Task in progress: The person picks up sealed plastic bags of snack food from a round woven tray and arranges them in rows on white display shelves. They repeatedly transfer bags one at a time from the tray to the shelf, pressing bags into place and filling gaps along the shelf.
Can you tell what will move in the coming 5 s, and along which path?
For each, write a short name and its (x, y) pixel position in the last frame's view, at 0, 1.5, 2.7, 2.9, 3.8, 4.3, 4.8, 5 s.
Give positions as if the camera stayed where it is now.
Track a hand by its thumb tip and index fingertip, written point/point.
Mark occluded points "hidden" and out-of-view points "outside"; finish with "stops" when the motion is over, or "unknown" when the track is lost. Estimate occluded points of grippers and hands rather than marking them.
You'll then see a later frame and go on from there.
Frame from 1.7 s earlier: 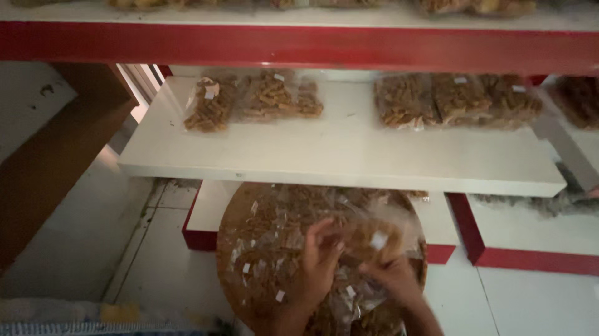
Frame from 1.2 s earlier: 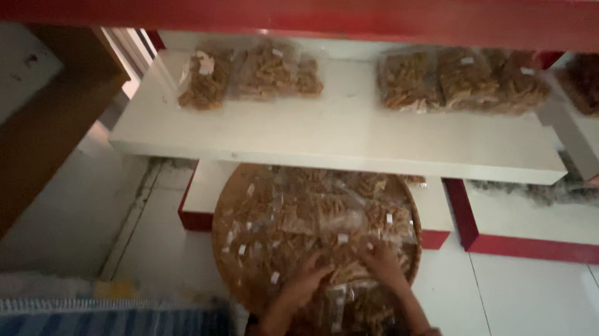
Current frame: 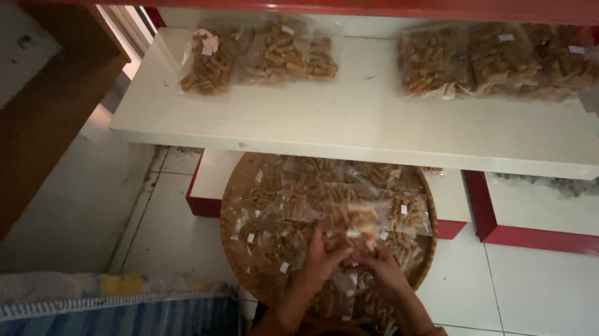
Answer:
clear bag of snack sticks: (352, 228) (378, 66) (376, 58) (371, 58) (370, 58) stops
clear bag of snack sticks: (278, 49) (278, 49) (278, 49) (278, 49) (258, 53) (257, 58) (229, 59) (228, 59)
clear bag of snack sticks: (210, 61) (210, 61) (210, 61) (210, 61) (210, 61) (210, 61) (199, 60) (190, 62)
left hand: (347, 243)/(332, 223) (290, 226)/(300, 227) (318, 126)/(314, 114) (361, 102)/(359, 51) (290, 98)/(279, 41) (290, 90)/(286, 41) (237, 93)/(204, 44) (233, 86)/(202, 41)
right hand: (356, 254)/(352, 243) (393, 61)/(404, 37) (395, 49)/(397, 33) (380, 88)/(378, 59) (374, 111)/(365, 71) (309, 88)/(315, 60) (258, 95)/(247, 64) (260, 92)/(254, 65)

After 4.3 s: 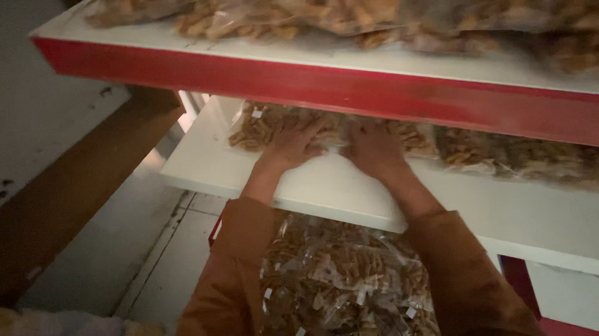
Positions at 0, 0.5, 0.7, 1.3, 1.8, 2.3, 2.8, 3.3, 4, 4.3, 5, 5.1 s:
clear bag of snack sticks: (301, 128) (276, 125) (274, 125) (263, 121) (275, 129) (273, 116) stops
clear bag of snack sticks: (254, 127) (248, 123) (240, 124) (239, 119) (251, 125) (252, 113) stops
clear bag of snack sticks: hidden hidden hidden hidden hidden (373, 285) (353, 288) (344, 308) (362, 301) (460, 191) (476, 138) (476, 138)
left hand: (326, 153)/(326, 112) (276, 151)/(253, 107) (273, 145)/(252, 106) (253, 85)/(251, 83) (289, 105)/(267, 85) (266, 233)/(268, 221) (329, 282)/(335, 262) (327, 281)/(358, 263) (342, 283)/(356, 277) (318, 289)/(325, 278) (302, 295)/(311, 289) (297, 293)/(305, 285)
right hand: (344, 154)/(351, 128) (296, 156)/(289, 128) (298, 153)/(295, 130) (298, 155)/(294, 125) (296, 153)/(298, 126) (361, 290)/(352, 258) (356, 304)/(351, 289) (328, 320)/(339, 276) (400, 331)/(406, 310) (501, 230)/(527, 215) (401, 247)/(434, 227) (353, 283)/(353, 265)

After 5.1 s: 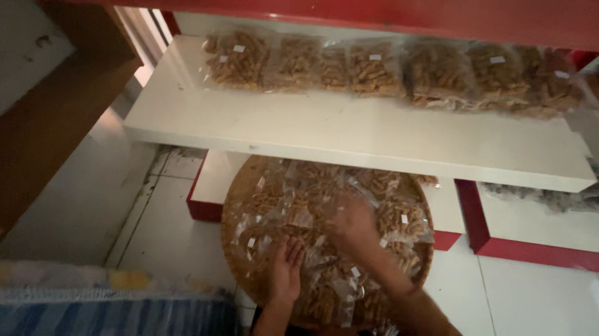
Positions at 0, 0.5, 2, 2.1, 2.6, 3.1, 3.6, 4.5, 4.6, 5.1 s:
clear bag of snack sticks: (328, 224) (302, 217) (329, 248) (330, 245) (327, 242) (319, 236) (364, 190) (381, 63) stops
left hand: (279, 240)/(287, 233) (277, 217)/(302, 214) (317, 236)/(319, 219) (319, 245)/(317, 213) (293, 225)/(330, 203) (308, 226)/(317, 205) (301, 207)/(305, 196) (278, 233)/(283, 229) (282, 234)/(286, 229) (319, 244)/(324, 239)
right hand: (331, 223)/(330, 207) (322, 242)/(323, 233) (338, 234)/(330, 221) (343, 233)/(341, 212) (319, 237)/(332, 200) (342, 234)/(336, 219) (377, 190)/(377, 173) (418, 142)/(432, 131) (404, 207)/(416, 189) (394, 229)/(400, 202)

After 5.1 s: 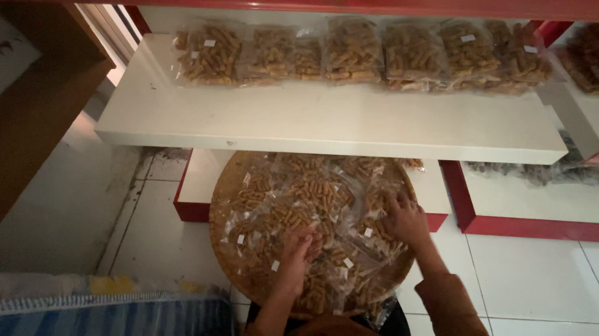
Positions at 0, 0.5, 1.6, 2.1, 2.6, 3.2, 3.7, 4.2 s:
clear bag of snack sticks: (388, 209) (362, 218) (325, 208) (303, 73) (306, 55) (298, 49) stops
clear bag of snack sticks: hidden hidden hidden hidden hidden (308, 188) (313, 195) (301, 215)
left hand: (308, 236)/(314, 231) (311, 211)/(327, 210) (315, 218)/(318, 217) (268, 224)/(273, 215) (259, 233)/(265, 227) (267, 237)/(267, 229) (292, 238)/(293, 229) (270, 215)/(299, 209)
right hand: (382, 216)/(386, 189) (383, 215)/(378, 206) (334, 214)/(352, 176) (328, 89)/(331, 59) (306, 40)/(300, 23) (324, 196)/(329, 181) (310, 207)/(320, 176) (320, 226)/(332, 199)

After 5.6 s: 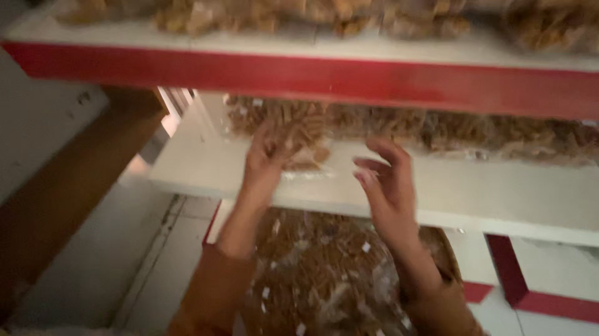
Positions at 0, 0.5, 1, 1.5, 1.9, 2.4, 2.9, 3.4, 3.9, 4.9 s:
clear bag of snack sticks: (299, 136) (292, 121) stops
clear bag of snack sticks: hidden hidden (339, 230) (337, 280) (352, 274) (362, 283) (294, 226) (196, 123) (204, 131) (217, 120)
left hand: (290, 140)/(272, 116) (283, 107)/(275, 94) (297, 255)/(300, 248) (323, 254)/(357, 261) (327, 262)/(357, 250) (344, 269)/(358, 266) (280, 262)/(274, 235) (167, 101)/(165, 101) (193, 85)/(189, 86) (325, 265)/(331, 264)
right hand: (366, 178)/(377, 151) (355, 285)/(360, 274) (328, 221)/(325, 201) (370, 327)/(355, 294) (337, 288)/(339, 247) (389, 278)/(398, 250) (319, 246)/(322, 207) (372, 283)/(381, 261) (372, 284)/(376, 271) (382, 246)/(390, 226)

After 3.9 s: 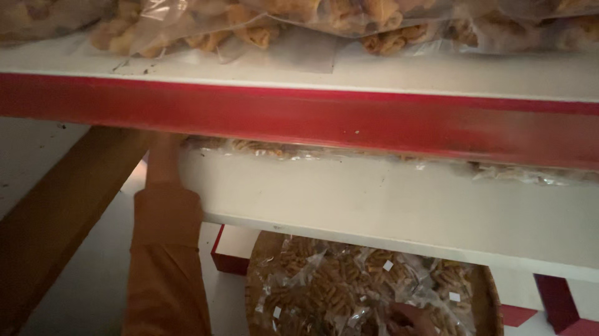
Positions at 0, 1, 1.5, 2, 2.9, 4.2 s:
clear bag of snack sticks: hidden (427, 257) (380, 312) (379, 313) outside (181, 141)
left hand: (191, 86)/(187, 87) (342, 292)/(348, 289) (351, 280)/(387, 277) (362, 316)/(370, 275) (353, 291)/(398, 302) (179, 78)/(170, 79)
right hand: (394, 304)/(399, 290) (407, 263)/(417, 240) (413, 331)/(413, 290) (365, 308)/(374, 263) outside/(429, 292) (373, 293)/(380, 275)

